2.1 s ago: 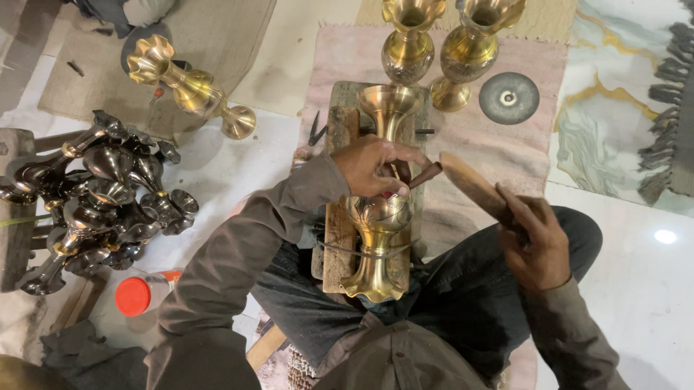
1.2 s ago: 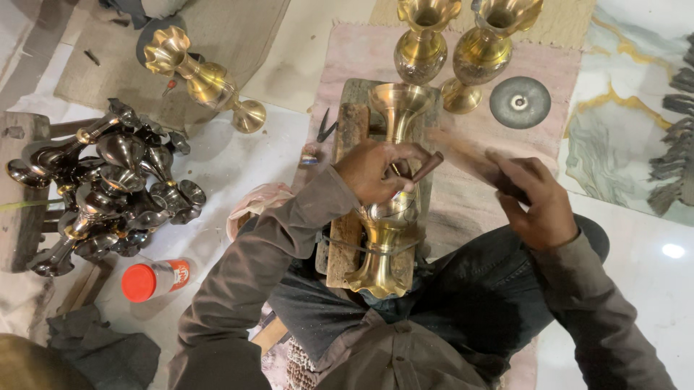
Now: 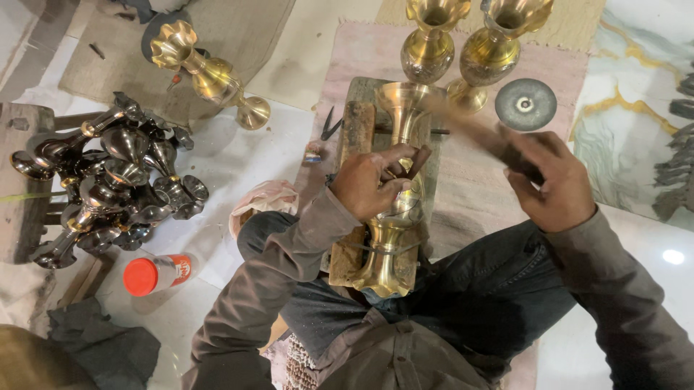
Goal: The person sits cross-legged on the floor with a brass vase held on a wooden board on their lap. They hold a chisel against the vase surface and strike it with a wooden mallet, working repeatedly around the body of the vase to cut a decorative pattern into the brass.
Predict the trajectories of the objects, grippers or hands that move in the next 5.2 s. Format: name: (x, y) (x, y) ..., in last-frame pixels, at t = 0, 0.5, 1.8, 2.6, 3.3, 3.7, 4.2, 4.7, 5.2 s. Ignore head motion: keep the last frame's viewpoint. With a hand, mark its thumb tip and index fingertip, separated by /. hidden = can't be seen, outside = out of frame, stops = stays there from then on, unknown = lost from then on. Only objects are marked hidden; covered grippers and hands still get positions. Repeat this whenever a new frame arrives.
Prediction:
wooden stick mallet: (493, 141) (505, 127) (466, 147) (469, 145) (434, 110) (423, 108) (442, 102) (457, 113) (457, 131)
small metal chisel: (416, 166) (414, 166) (404, 177) (370, 180) (368, 177) (365, 175) (368, 177) (367, 181) (355, 196)
left hand: (409, 184)/(418, 153) (410, 185)/(417, 151) (396, 191)/(400, 163) (381, 189)/(370, 173) (377, 186)/(354, 160) (377, 187)/(355, 161) (378, 187)/(356, 164) (382, 194)/(358, 169) (371, 200)/(359, 195)
right hand: (510, 176)/(505, 129) (514, 166)/(504, 117) (516, 174)/(488, 130) (502, 155)/(461, 130) (468, 115)/(405, 104) (462, 111)/(398, 88) (473, 112)/(405, 104) (485, 119)/(425, 105) (481, 141)/(431, 126)

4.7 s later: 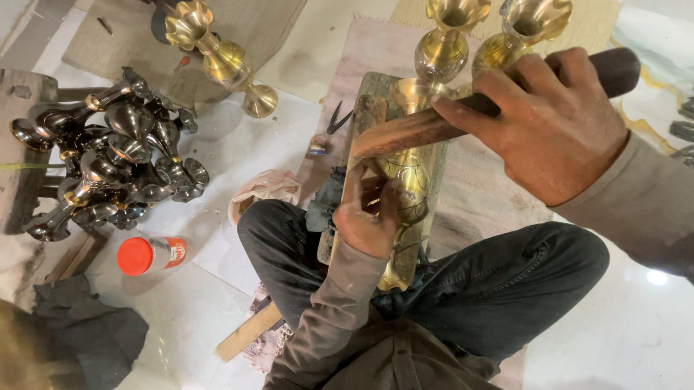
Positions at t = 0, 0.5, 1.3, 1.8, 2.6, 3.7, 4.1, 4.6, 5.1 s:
wooden stick mallet: (477, 110) (472, 130) (438, 106) (415, 126) (459, 134) (481, 229) (523, 242) (549, 196) (559, 130)
small metal chisel: (378, 173) (365, 187) (365, 185) (365, 188) hidden (450, 191) (450, 192) (447, 172) (426, 156)
left hand: (392, 187)/(371, 161) (380, 193)/(369, 187) (379, 195)/(354, 173) (382, 196)/(360, 175) (365, 187)/(357, 173) (427, 195)/(468, 184) (430, 197)/(466, 191) (428, 185)/(454, 162) (418, 172)/(426, 138)
right hand: (504, 119)/(447, 100) (494, 142)/(446, 123) (427, 122)/(385, 104) (425, 129)/(382, 111) (507, 141)/(461, 118) (485, 261)/(496, 224) (506, 258)/(535, 230) (530, 229)/(550, 189) (546, 176)/(573, 125)

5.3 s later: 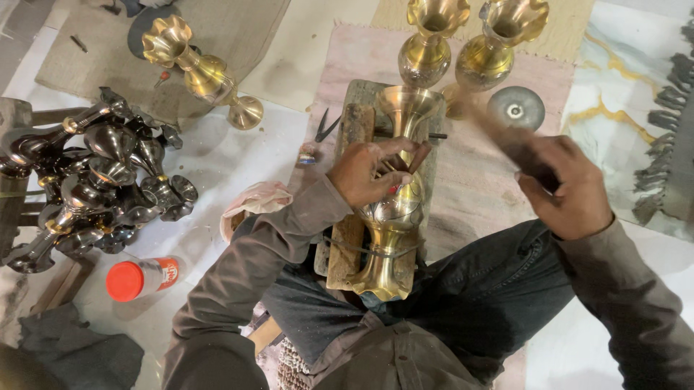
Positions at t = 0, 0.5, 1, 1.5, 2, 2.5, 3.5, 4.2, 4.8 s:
wooden stick mallet: (518, 146) (503, 167) (495, 146) (498, 127) (504, 157) (485, 149) (482, 130) (517, 178) (494, 190)
small metal chisel: (416, 163) (426, 168) (416, 160) (402, 161) (418, 170) (400, 163) (396, 170) (413, 179) (421, 191)
left hand: (408, 180)/(418, 148) (414, 187)/(430, 158) (409, 180)/(418, 146) (402, 182)/(396, 147) (413, 189)/(422, 153) (400, 183)/(399, 149) (394, 190)/(387, 157) (403, 198)/(416, 165) (403, 201)/(431, 175)
right hand: (520, 177)/(530, 130) (521, 191)/(528, 151) (520, 174)/(512, 128) (512, 161)/(499, 113) (517, 188)/(523, 141) (523, 170)/(491, 129) (509, 158)/(486, 112) (519, 208)/(528, 161) (515, 215)/(513, 175)

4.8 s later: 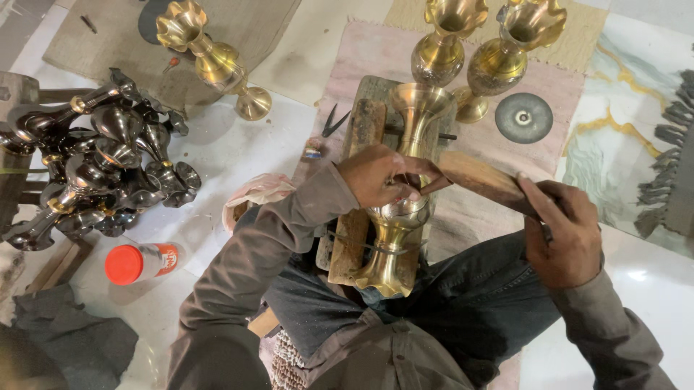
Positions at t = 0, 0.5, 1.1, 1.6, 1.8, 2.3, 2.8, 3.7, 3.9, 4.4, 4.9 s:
wooden stick mallet: (505, 190) (537, 167) (500, 166) (511, 166) (525, 164) (503, 168) (485, 177) (489, 174) (474, 172) (483, 171) (479, 211)
small metal chisel: (430, 187) (417, 180) (415, 181) (417, 182) (416, 183) (407, 190) (406, 191) (399, 189) (396, 192) (391, 191) (363, 159)
left hand: (412, 197)/(441, 173) (406, 196)/(419, 165) (407, 197)/(418, 168) (411, 197)/(422, 170) (408, 196)/(420, 168) (396, 198)/(400, 177) (397, 201)/(408, 181) (391, 200)/(391, 178) (386, 203)/(390, 182) (387, 204)/(391, 179) (377, 171)/(373, 144)
right hand: (524, 216)/(526, 175) (536, 197)/(542, 149) (523, 195)/(506, 149) (522, 196)/(527, 145) (522, 197)/(524, 145) (515, 194)/(526, 150) (511, 198)/(495, 159) (515, 196)/(493, 155) (514, 198)/(488, 159) (501, 200)/(479, 151) (483, 235)/(491, 196)

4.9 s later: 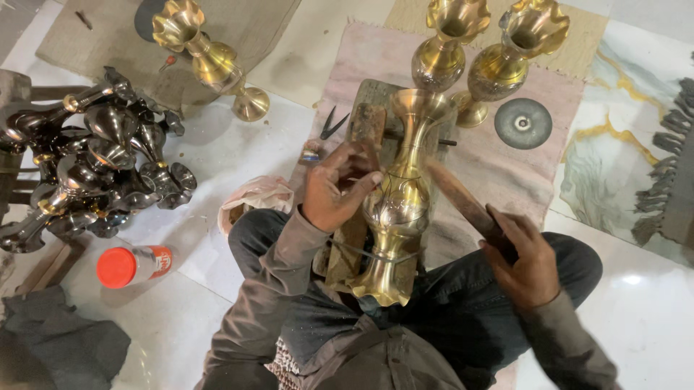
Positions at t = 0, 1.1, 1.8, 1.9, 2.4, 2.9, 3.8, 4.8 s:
wooden stick mallet: (479, 220) (516, 224) (523, 223) (539, 208) (545, 201) (486, 215) (509, 154) (492, 134)
small metal chisel: (362, 165) (456, 186) (454, 183) (453, 179) (450, 172) (430, 156) (424, 150) (418, 148)
left hand: (376, 177)/(372, 150) (433, 194)/(470, 179) (433, 190)/(467, 176) (432, 189)/(463, 169) (429, 186)/(457, 162) (421, 177)/(437, 135) (418, 170)/(424, 129) (416, 170)/(417, 130)
right hand: (483, 244)/(491, 205) (500, 255)/(525, 220) (513, 244)/(535, 210) (517, 241)/(542, 205) (522, 236)/(545, 195) (495, 244)/(497, 203) (541, 183)/(527, 139) (526, 162)/(508, 116)

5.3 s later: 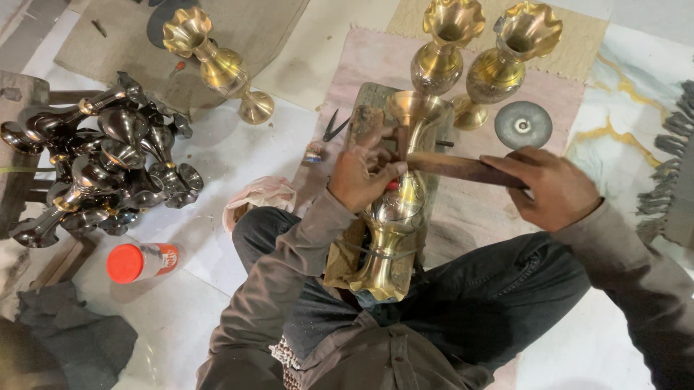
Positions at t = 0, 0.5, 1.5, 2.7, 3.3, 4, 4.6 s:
wooden stick mallet: (483, 173) (485, 137) (538, 184) (478, 234) (508, 225) (508, 207) (518, 199)
small metal chisel: (402, 148) (405, 149) (435, 165) (444, 185) (442, 186) (438, 167) (440, 171)
left hand: (402, 168)/(395, 131) (409, 171)/(400, 131) (422, 182)/(443, 148) (422, 192)/(452, 174) (424, 193)/(456, 178) (421, 181)/(448, 152) (422, 185)/(450, 157)
right hand: (511, 187)/(484, 152) (521, 162)/(492, 127) (536, 213)/(542, 175) (484, 260)/(490, 224) (515, 252)/(535, 220) (499, 237)/(520, 198) (504, 224)/(530, 187)

